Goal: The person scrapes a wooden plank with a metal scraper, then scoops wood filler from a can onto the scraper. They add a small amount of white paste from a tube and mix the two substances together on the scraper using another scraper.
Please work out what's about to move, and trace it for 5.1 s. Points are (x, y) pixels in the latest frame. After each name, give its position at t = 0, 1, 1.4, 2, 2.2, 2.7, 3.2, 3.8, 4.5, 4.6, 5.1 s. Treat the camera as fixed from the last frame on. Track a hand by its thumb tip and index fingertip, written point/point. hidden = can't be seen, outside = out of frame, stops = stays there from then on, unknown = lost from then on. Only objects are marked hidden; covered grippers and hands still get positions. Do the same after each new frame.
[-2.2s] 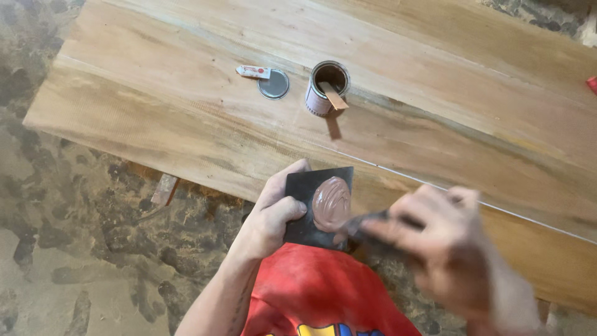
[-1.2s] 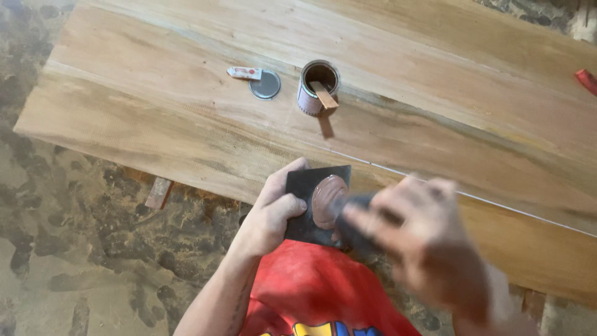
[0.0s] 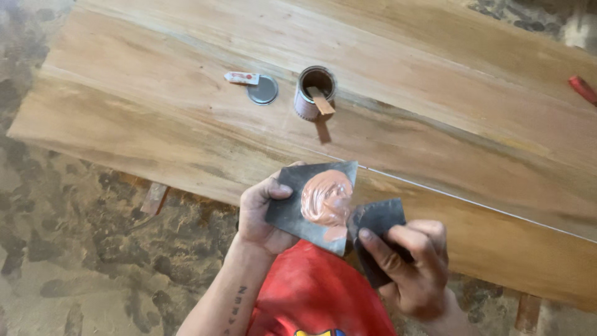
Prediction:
metal scraper with pink filler: (314, 205) (330, 199) (323, 185) (323, 179) (317, 170) (331, 208) (330, 214) (329, 200) (329, 206) (332, 206) (334, 208)
dark metal mixing scraper: (378, 238) (386, 242) (393, 197) (361, 239) (362, 240) (417, 197) (400, 210) (396, 238) (382, 220) (375, 210) (386, 211)
left hand: (284, 190)/(313, 167) (304, 186)/(332, 169) (307, 183)/(313, 163) (306, 178)/(308, 161) (300, 169)/(301, 148) (310, 192)/(324, 174) (310, 204)/(317, 192) (310, 196)/(314, 173) (314, 203)/(317, 196) (315, 203)/(319, 194) (318, 209)/(321, 190)
right hand: (366, 258)/(365, 232) (384, 228)/(378, 210) (398, 203)/(408, 188) (367, 248)/(379, 235) (369, 246)/(379, 234) (416, 188)/(430, 161) (395, 203)/(407, 171) (391, 230)/(396, 197) (404, 236)/(370, 213) (403, 231)/(374, 208) (409, 243)/(369, 215)

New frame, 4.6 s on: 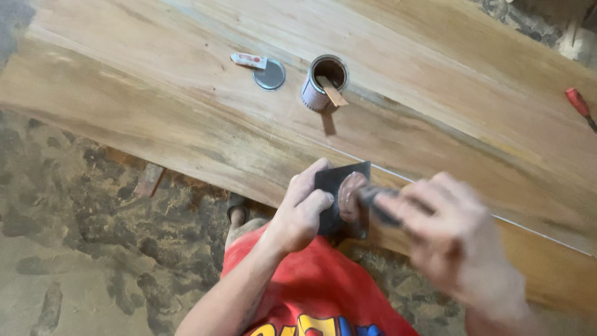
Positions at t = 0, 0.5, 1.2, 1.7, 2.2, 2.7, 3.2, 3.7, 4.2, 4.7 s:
dark metal mixing scraper: (387, 205) (397, 208) (394, 231) (388, 235) (382, 233) (385, 222) (397, 215) (404, 224) (393, 244) (398, 243)
left hand: (325, 195)/(329, 186) (324, 201)/(326, 182) (330, 199)/(336, 188) (327, 199)/(337, 182) (324, 206)/(332, 193) (321, 204)/(326, 188) (315, 204)/(317, 174) (323, 204)/(323, 194) (316, 197)/(327, 182) (306, 181)/(332, 165)
right hand: (413, 228)/(388, 203) (416, 240)/(381, 210) (422, 256)/(383, 220) (421, 254)/(380, 221) (410, 240)/(373, 214) (409, 242)/(376, 212) (406, 246)/(383, 212) (409, 246)/(380, 220) (407, 259)/(385, 234) (383, 257)/(386, 235)

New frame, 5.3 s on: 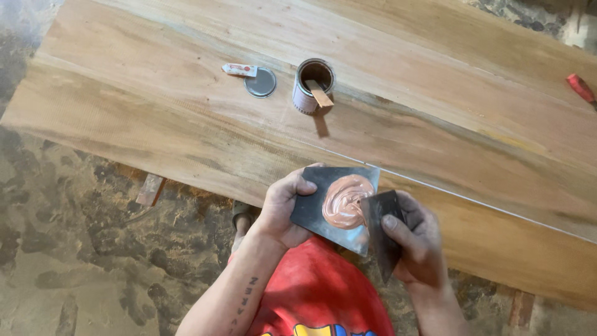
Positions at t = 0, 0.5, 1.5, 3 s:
metal scraper with pink filler: (336, 207) (328, 195) (318, 170) (265, 247)
dark metal mixing scraper: (384, 232) (391, 236) (385, 222) (363, 264)
left hand: (310, 186)/(334, 169) (301, 180)/(324, 164) (297, 167)/(304, 146) (241, 255)/(253, 227)
right hand: (391, 220)/(383, 197) (390, 226)/(392, 204) (384, 228)/(397, 220) (376, 270)/(375, 253)

